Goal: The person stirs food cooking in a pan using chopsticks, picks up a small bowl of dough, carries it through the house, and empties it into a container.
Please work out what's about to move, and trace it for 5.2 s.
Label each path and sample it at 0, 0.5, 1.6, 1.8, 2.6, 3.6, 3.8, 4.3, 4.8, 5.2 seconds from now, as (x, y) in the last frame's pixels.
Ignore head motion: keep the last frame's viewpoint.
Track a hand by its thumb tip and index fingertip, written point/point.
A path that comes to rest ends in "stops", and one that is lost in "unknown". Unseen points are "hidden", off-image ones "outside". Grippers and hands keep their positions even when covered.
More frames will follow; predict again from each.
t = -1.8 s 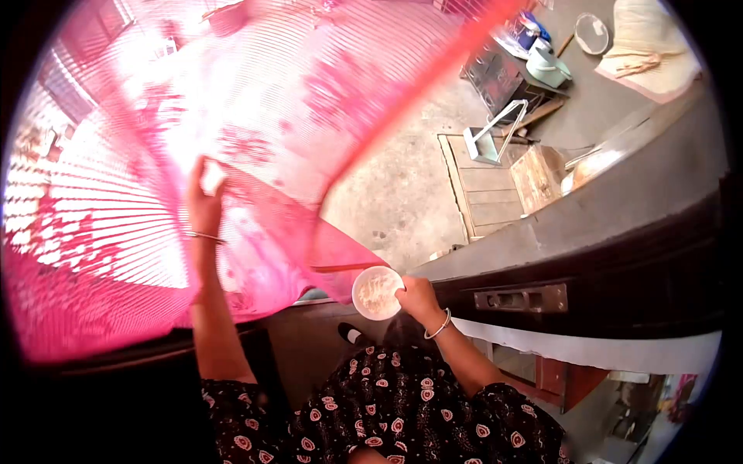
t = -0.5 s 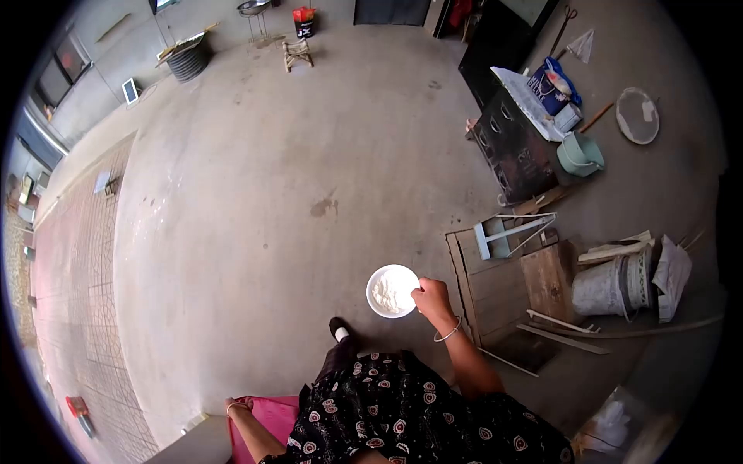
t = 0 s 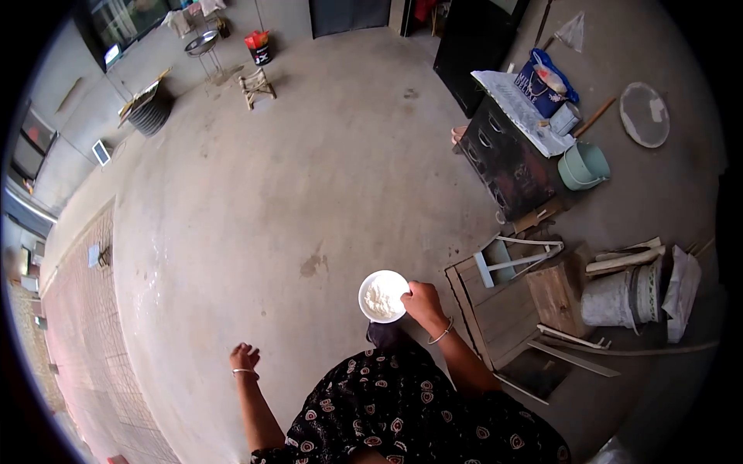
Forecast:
small white bowl of dough: (384, 297) (379, 170) (373, 43) (370, 27) (376, 2) outside outside outside outside outside
grey striped door curtain panel: (333, 16) (333, 16) (333, 16) (333, 16) (333, 16) (333, 16) (333, 16) outside outside outside
grey striped door curtain panel: (370, 14) (370, 14) (370, 14) (370, 14) (370, 14) (370, 14) (370, 14) (370, 14) (370, 14) outside
left hand: (244, 344)/(244, 342) (269, 274)/(270, 276) (304, 118)/(301, 118) (309, 77)/(308, 81) (331, 38)/(329, 41) outside/(335, 2) outside outside outside outside
right hand: (405, 293)/(410, 293) (398, 167)/(403, 169) (385, 41)/(387, 42) (379, 24)/(382, 25) (383, 1)/(385, 2) outside outside outside outside outside

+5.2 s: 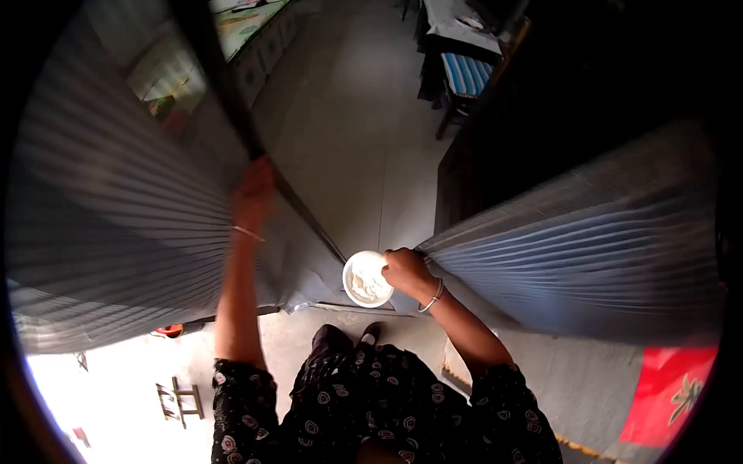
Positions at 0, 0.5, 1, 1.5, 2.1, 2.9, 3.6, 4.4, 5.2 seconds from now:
small white bowl of dough: (368, 280) (429, 195) (426, 140) (408, 74) (378, 30) (372, 5) outside outside outside
grey striped door curtain panel: (139, 220) (199, 296) hidden hidden hidden hidden hidden hidden hidden
grey striped door curtain panel: (580, 249) (518, 301) hidden hidden hidden hidden hidden hidden hidden
left hand: (252, 173)/(260, 159) (212, 209)/(202, 204) (277, 126)/(270, 122) (310, 122)/(303, 121) (317, 53)/(312, 52) (320, 38)/(316, 40) outside outside outside
right hand: (385, 268)/(388, 264) (451, 197)/(454, 200) (440, 139)/(445, 144) (421, 71)/(424, 74) (388, 28)/(391, 30) (379, 3)/(381, 5) outside outside outside

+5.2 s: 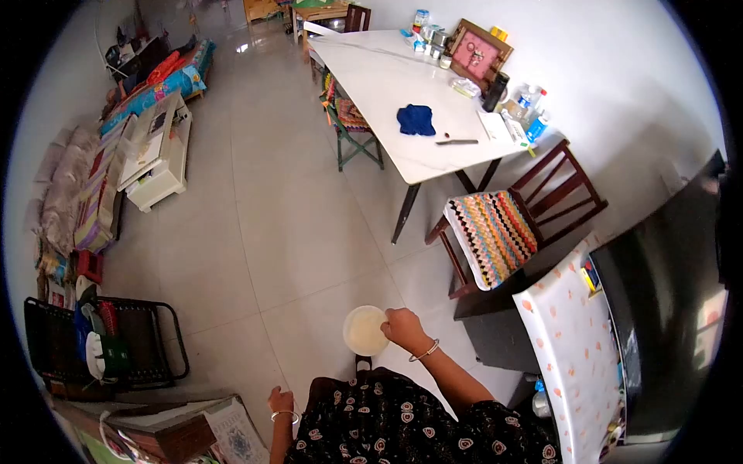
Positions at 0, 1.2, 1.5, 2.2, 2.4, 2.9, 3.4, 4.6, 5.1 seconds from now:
small white bowl of dough: (367, 331) (316, 128) (307, 107) (282, 74) (280, 61) (271, 49) (262, 40) (257, 22) (263, 16)
left hand: (286, 392)/(278, 387) (253, 214)/(249, 212) (252, 190)/(248, 190) (245, 104)/(242, 107) (244, 99)/(239, 102) (241, 93)/(235, 98) (238, 70)/(234, 72) (239, 44)/(236, 45) (242, 45)/(239, 48)
right hand: (386, 323)/(391, 322) (328, 124)/(332, 126) (317, 102)/(321, 104) (291, 69)/(294, 71) (287, 57)/(290, 58) (278, 45)/(280, 45) (269, 35)/(271, 35) (262, 19)/(264, 19) (267, 14)/(269, 14)

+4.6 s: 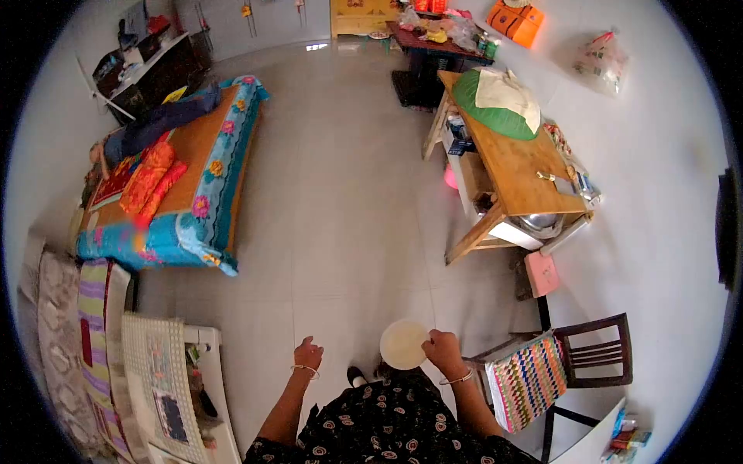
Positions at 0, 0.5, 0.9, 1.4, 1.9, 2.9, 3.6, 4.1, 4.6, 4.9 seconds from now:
small white bowl of dough: (404, 345) (415, 229) (406, 168) (401, 122) (413, 90) (433, 57) (452, 57) (451, 68) (452, 75) (453, 76)
left hand: (321, 349)/(311, 336) (325, 295)/(316, 292) (321, 228)/(316, 221) (346, 143)/(340, 141) (351, 130)/(346, 129) (401, 70)/(400, 69) (443, 72)/(440, 74) (450, 83)/(449, 84) stops
right hand: (427, 342)/(433, 343) (433, 226)/(438, 228) (421, 166)/(426, 168) (416, 120)/(419, 123) (425, 90)/(428, 92) (442, 59)/(444, 61) (458, 60)/(459, 61) (456, 70)/(457, 71) (456, 77)/(457, 78) (458, 78)/(458, 79)

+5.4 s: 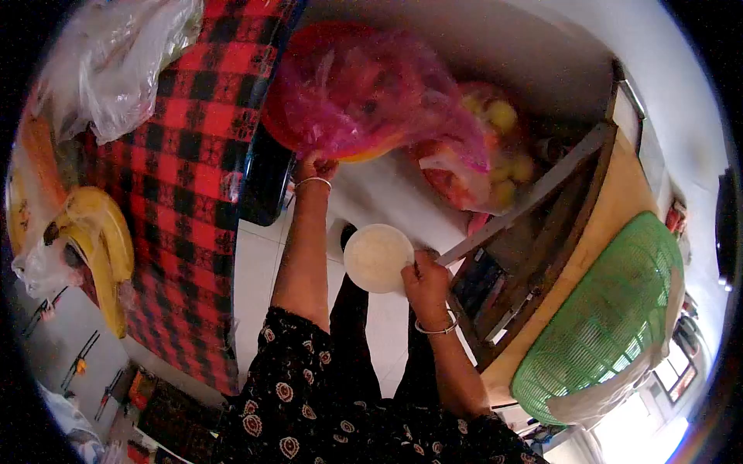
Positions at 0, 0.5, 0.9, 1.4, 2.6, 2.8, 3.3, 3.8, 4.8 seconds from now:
small white bowl of dough: (377, 258) (369, 189) hidden hidden hidden hidden hidden hidden hidden
left hand: (319, 145)/(317, 145) (322, 121)/(320, 128) (322, 131)/(321, 132) (331, 149)/(323, 151) outside/(541, 376) outside/(540, 392) outside outside/(562, 462) (577, 440)/(568, 437)
right hand: (407, 267)/(413, 255) (393, 204)/(396, 202) (371, 185)/(371, 176) (389, 220)/(387, 214) (546, 404)/(559, 354) (589, 440)/(583, 418) outside outside outside

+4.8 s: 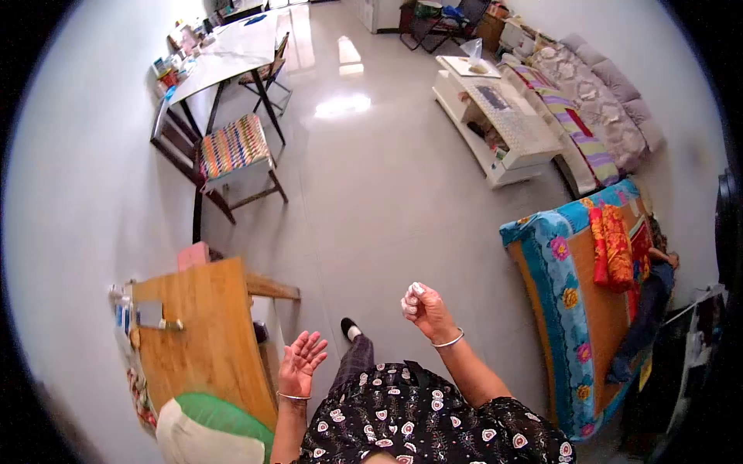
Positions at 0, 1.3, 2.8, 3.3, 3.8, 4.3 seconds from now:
left hand: (283, 345)/(306, 332) (319, 87)/(330, 93) (317, 13)/(323, 18) (321, 1)/(325, 6) outside/(319, 4) outside
right hand: (415, 285)/(415, 298) (383, 66)/(382, 70) (347, 6)/(345, 6) (350, 1)/(350, 1) outside outside

